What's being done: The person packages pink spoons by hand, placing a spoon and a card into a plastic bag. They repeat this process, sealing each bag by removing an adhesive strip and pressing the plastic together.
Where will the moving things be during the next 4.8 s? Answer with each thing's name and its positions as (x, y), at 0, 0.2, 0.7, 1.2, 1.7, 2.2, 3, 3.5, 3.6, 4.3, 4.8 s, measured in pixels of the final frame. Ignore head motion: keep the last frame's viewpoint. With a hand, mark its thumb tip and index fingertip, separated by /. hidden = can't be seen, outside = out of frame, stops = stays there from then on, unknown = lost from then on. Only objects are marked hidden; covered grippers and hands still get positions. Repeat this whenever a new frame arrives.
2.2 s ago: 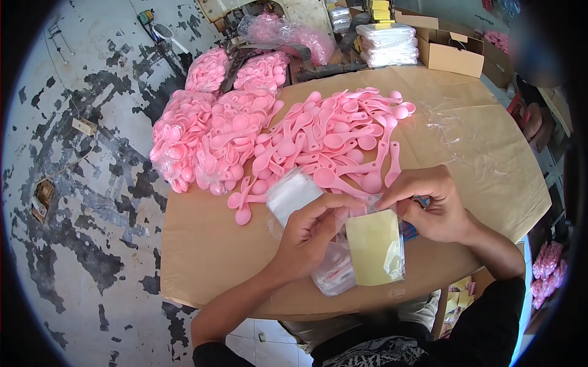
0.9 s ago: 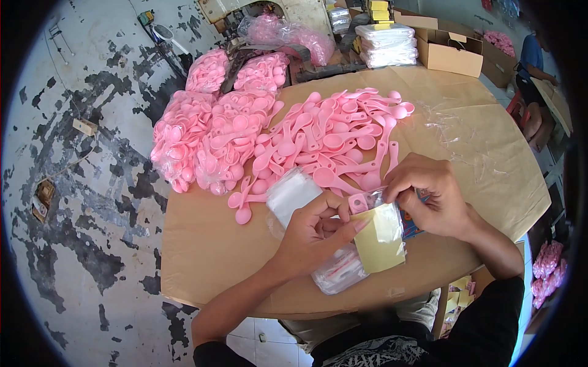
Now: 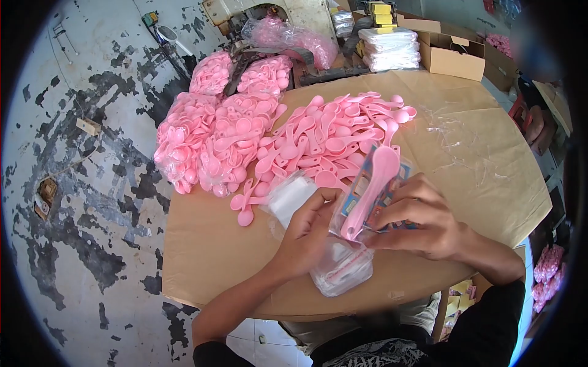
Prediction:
clear bag packed with pink spoon and card: (369, 195) (366, 190) (355, 193) (527, 209) hidden hidden hidden hidden hidden hidden hidden
clear plastic bag: hidden hidden hidden hidden hidden hidden hidden hidden (334, 230) (276, 160) (307, 175)
blue picture card with yellow back: hidden hidden hidden (412, 223) (412, 223) (412, 223) (412, 223) (412, 223) (412, 223) (412, 223) (408, 193)
left hand: (340, 211)/(342, 192) (348, 210)/(356, 190) (359, 225)/(358, 199) (294, 200)/(293, 196) (311, 215)/(309, 210) (317, 249)/(316, 240) (328, 239)/(320, 236) (335, 237)/(322, 236) (338, 244)/(326, 242) (303, 173)/(327, 162) (325, 178)/(328, 165)
right hand: (389, 243)/(374, 239) (386, 240)/(375, 236) (376, 215)/(376, 197) (540, 210)/(538, 200) (547, 226)/(545, 221) (343, 208)/(343, 192) (367, 194)/(357, 168) (364, 214)/(348, 191) (366, 210)/(351, 186) (379, 209)/(368, 194) (410, 195)/(409, 180)

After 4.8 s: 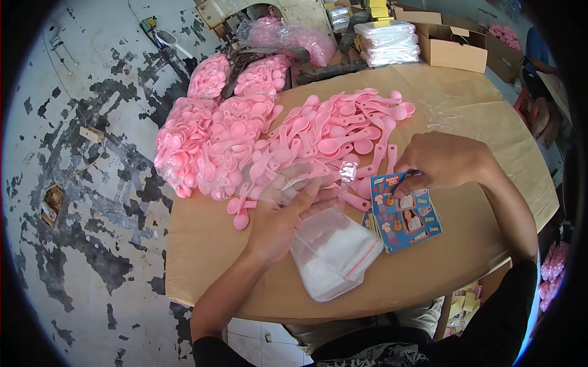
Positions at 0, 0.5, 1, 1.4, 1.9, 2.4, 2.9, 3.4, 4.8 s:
clear plastic bag: (292, 182) (256, 187) (253, 184) (260, 185) (263, 189) (290, 187) (278, 206) (225, 182) (315, 127)
blue picture card with yellow back: (401, 197) (355, 178) (349, 183) (352, 189) (352, 199) (321, 189) (275, 204) (214, 184) (292, 132)
left hand: (309, 184)/(314, 171) (301, 180)/(302, 173) (298, 176)/(301, 172) (309, 186)/(309, 180) (322, 195)/(321, 181) (327, 197)/(333, 184) (265, 193)/(302, 151) (253, 180)/(252, 156) (252, 171)/(270, 141)
right hand: (403, 200)/(402, 183) (360, 191)/(355, 183) (359, 190)/(352, 183) (358, 196)/(355, 188) (355, 207)/(349, 199) (345, 198)/(340, 192) (306, 220)/(297, 205) (330, 188)/(338, 181) (372, 116)/(363, 99)

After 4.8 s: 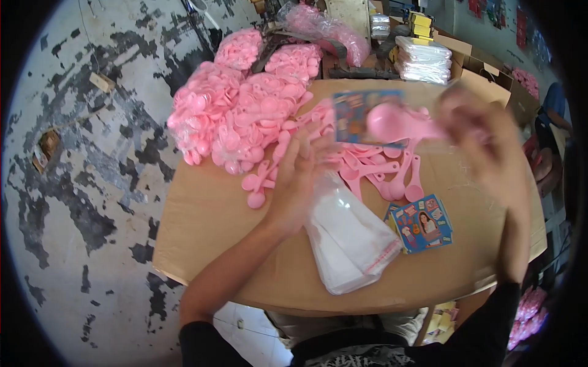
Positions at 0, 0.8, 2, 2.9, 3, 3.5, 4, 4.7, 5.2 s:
clear plastic bag: (390, 119) (387, 229) (389, 242) (392, 253) (392, 245) (389, 252) (387, 260) (383, 253) (378, 249)
blue picture card with yellow back: (369, 117) (392, 254) (393, 258) (390, 274) (391, 266) (390, 267) (382, 280) (383, 269) (377, 265)
pink plastic spoon: (406, 125) (401, 220) (399, 221) (402, 240) (403, 232) (401, 232) (399, 247) (396, 232) (393, 227)
left hand: (311, 145)/(319, 122) (393, 269)/(408, 240) (366, 213)/(379, 202) (377, 220)/(384, 208) (371, 214)/(382, 195) (364, 214)/(377, 210) (377, 226)/(386, 213) (370, 208)/(380, 202) (366, 206)/(373, 188)
right hand: (443, 124)/(440, 108) (395, 191)/(395, 174) (389, 198)/(388, 184) (397, 184)/(404, 175) (397, 188)/(403, 176) (388, 204)/(394, 189) (401, 167)/(409, 156) (389, 197)/(393, 184) (387, 187)/(400, 176)

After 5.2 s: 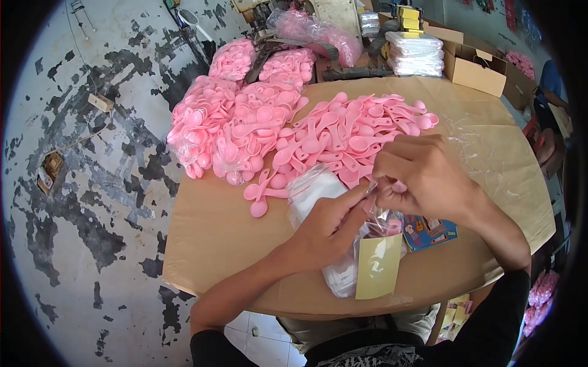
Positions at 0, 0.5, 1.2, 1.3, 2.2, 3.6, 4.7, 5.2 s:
clear plastic bag: (379, 250) (382, 234) (385, 236) (387, 238) (388, 235) (381, 224) (363, 202) (374, 211)
blue picture card with yellow back: (379, 266) (386, 254) (389, 256) (391, 258) (393, 256) (388, 243) (361, 225) (375, 219)
pink plastic spoon: (393, 227) (393, 213) (393, 216) (395, 218) (394, 217) (387, 204) (370, 183) (373, 179)
left hand: (364, 207)/(371, 188) (360, 192)/(375, 179) (364, 197)/(376, 191) (367, 199)/(379, 192) (364, 200)/(377, 190) (349, 184)/(362, 176) (349, 177)/(360, 165) (352, 183)/(361, 166)
right hand: (384, 187)/(395, 175) (436, 119)/(420, 113) (434, 155)/(422, 155) (428, 131)/(422, 132) (411, 179)/(402, 160) (436, 123)/(429, 122) (380, 191)/(376, 188) (388, 178)/(375, 171)

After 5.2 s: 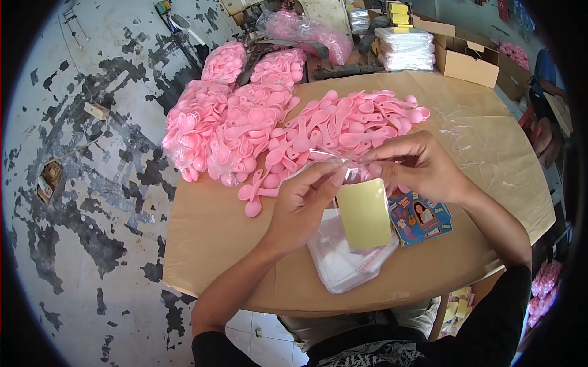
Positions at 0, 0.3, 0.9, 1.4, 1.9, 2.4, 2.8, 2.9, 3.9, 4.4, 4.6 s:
clear plastic bag: (362, 206) (362, 209) (361, 213) (354, 194) (360, 196) (370, 207) (371, 210) (370, 211) (374, 215) (376, 218) (378, 222)
blue picture card with yellow back: (364, 215) (363, 213) (361, 218) (355, 196) (360, 199) (370, 211) (371, 214) (371, 215) (374, 220) (375, 222) (377, 227)
left hand: (339, 180)/(348, 162) (337, 179)/(348, 169) (350, 196)/(337, 189) (346, 192)/(324, 173) (351, 195)/(328, 177) (363, 212)/(336, 150) (365, 217)/(340, 152) (364, 217)/(340, 153) unknown
right hand: (374, 173)/(362, 167) (387, 169)/(372, 171) (397, 173)/(378, 181) (452, 160)/(442, 145) (475, 191)/(467, 136) (451, 219)/(457, 178) (453, 222)/(458, 183) (452, 224)/(457, 186) (454, 225)/(462, 188) (457, 234)/(470, 188) (461, 237)/(469, 198)

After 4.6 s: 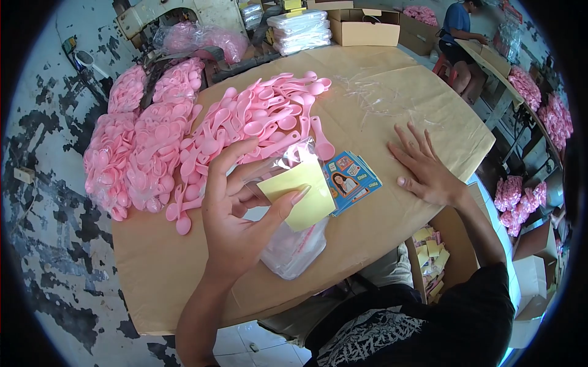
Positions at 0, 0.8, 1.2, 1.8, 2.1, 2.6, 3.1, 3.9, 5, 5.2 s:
clear plastic bag: (297, 190) (350, 206) (374, 181) hidden hidden hidden hidden hidden hidden hidden
blue picture card with yellow back: (298, 195) (353, 204) (373, 181) hidden hidden hidden hidden hidden hidden hidden
pink plastic spoon: hidden (343, 201) (374, 181) hidden hidden hidden hidden hidden hidden hidden
clear plastic bag: hidden hidden hidden hidden hidden (271, 211) (253, 187) (210, 194) (227, 184) (225, 171)
blue picture card with yellow back: (348, 183) (348, 183) (348, 183) (348, 183) (348, 183) (348, 183) (348, 183) (330, 174) (299, 186) (282, 174)
left hand: (294, 200)/(251, 139) (337, 243)/(344, 239) (328, 230)/(346, 227) (274, 245)/(268, 216) (271, 248)/(266, 224) (266, 245)/(264, 227) (231, 176)/(254, 157) (236, 188)/(237, 177) (261, 183)/(262, 168) (245, 174)/(248, 161)
right hand: (397, 181)/(393, 145) (410, 204)/(390, 195) (401, 204)/(391, 203) (491, 193)/(490, 186) (318, 208)/(314, 187) (288, 195)/(291, 184) (272, 192)/(259, 154) (323, 158)/(330, 152) (305, 190)/(299, 182) (313, 191)/(305, 182)

